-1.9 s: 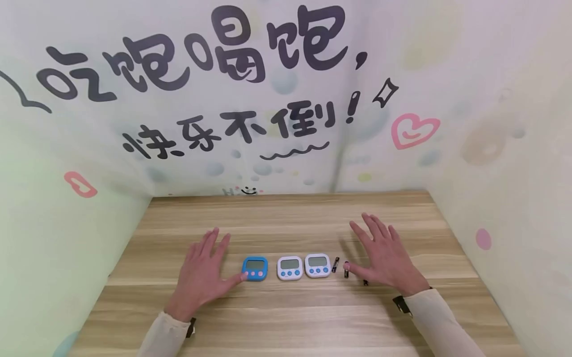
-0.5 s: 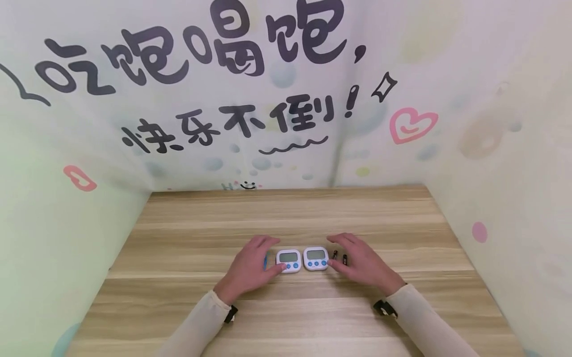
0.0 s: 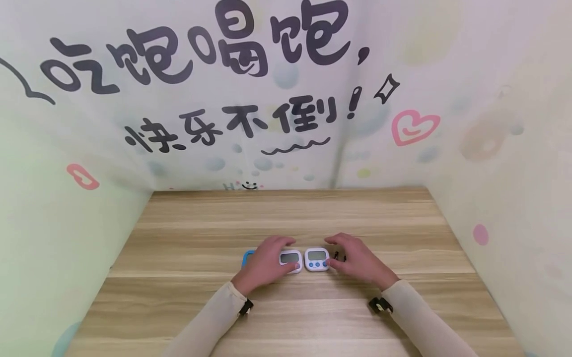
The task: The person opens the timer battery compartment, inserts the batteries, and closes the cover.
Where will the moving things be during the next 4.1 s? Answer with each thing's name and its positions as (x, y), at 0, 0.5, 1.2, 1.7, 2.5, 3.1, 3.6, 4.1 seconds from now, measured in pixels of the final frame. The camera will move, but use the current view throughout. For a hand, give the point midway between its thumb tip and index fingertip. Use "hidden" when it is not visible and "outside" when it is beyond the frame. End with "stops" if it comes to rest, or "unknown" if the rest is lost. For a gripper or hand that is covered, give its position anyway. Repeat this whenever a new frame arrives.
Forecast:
white timer with blue buttons: (316, 260) (316, 260) (317, 259) (316, 254) (310, 252) (307, 251) stops
left hand: (296, 253) (307, 258) (310, 261) (309, 255) (303, 253) (299, 253) (299, 250) (304, 248)
right hand: (325, 251) (321, 257) (320, 259) (319, 255) (313, 253) (312, 252) (310, 252) (303, 255)

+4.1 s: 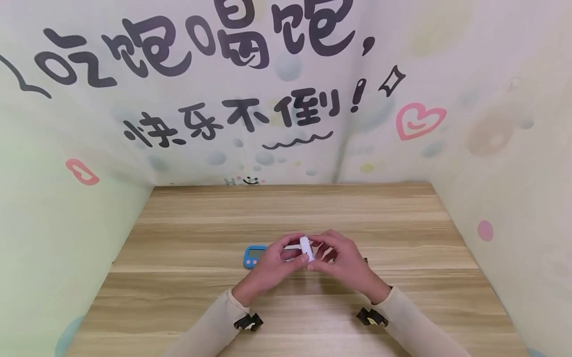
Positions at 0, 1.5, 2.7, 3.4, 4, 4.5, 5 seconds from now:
white battery cover: hidden (309, 254) (315, 257) (319, 259) (318, 256) (322, 273) (326, 288)
left hand: (306, 245) (297, 249) (302, 255) (304, 256) (298, 252) (294, 250) (292, 250)
right hand: (305, 252) (310, 249) (310, 251) (314, 252) (313, 252) (319, 269) (322, 284)

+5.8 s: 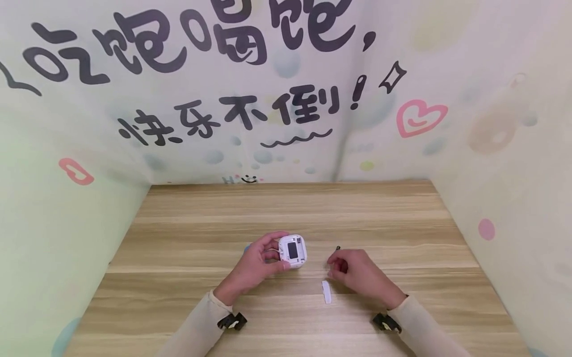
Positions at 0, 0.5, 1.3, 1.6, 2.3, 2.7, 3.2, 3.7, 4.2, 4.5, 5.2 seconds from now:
white timer with blue buttons: (292, 251) (293, 252) (293, 252) (293, 253) (292, 252) (292, 253) (296, 255) (298, 259) (299, 260) (299, 259) (302, 266)
black AAA battery: (338, 249) (338, 249) (334, 253) (330, 252) (331, 251) (333, 246) (320, 248) (308, 259) (308, 261) stops
left hand: (289, 250) (289, 251) (290, 252) (289, 252) (288, 252) (289, 252) (292, 253) (295, 256) (295, 258) (296, 258) (298, 263)
right hand: (327, 271) (333, 251) (333, 257) (328, 256) (326, 256) (328, 251) (315, 250) (304, 261) stops

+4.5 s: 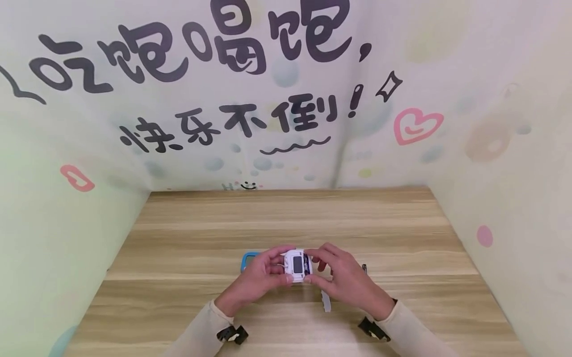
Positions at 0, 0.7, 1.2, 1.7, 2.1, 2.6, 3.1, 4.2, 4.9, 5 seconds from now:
white battery cover: (326, 301) (326, 301) (326, 301) (326, 301) (326, 301) (327, 298) (322, 287) (309, 269) stops
right hand: (303, 266) (304, 270) (305, 264) (316, 273) (320, 295) (321, 300) (319, 283) (307, 264) stops

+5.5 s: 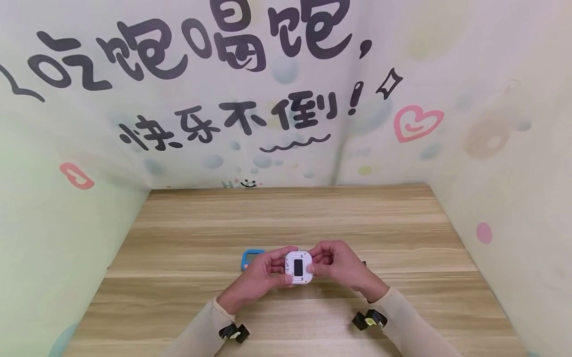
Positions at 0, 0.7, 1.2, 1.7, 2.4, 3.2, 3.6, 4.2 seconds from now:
white timer with blue buttons: (299, 267) (293, 261) (302, 256) (311, 259) (316, 258) (319, 260) (320, 260) (315, 261)
left hand: (295, 264) (291, 258) (295, 253) (303, 257) (310, 257) (313, 261) (314, 260) (288, 256)
right hand: (305, 265) (303, 266) (308, 263) (310, 261) (316, 258) (321, 260) (320, 259) (297, 254)

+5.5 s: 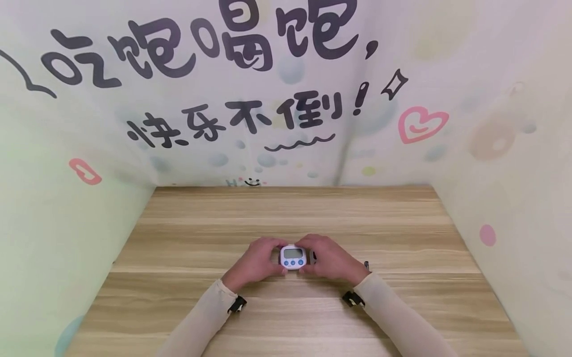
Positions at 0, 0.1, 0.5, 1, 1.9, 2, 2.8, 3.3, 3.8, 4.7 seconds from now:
white timer with blue buttons: (293, 257) (293, 257) (295, 256) (298, 251) (300, 252) (301, 253) (306, 251) (303, 250) (300, 259) (305, 264)
left hand: (287, 258) (287, 257) (289, 257) (292, 255) (299, 253) (301, 252) (297, 249) (295, 250) (296, 259) (304, 262)
right hand: (296, 258) (296, 258) (298, 256) (303, 252) (299, 255) (298, 255) (309, 253) (310, 251) (311, 250) (308, 262)

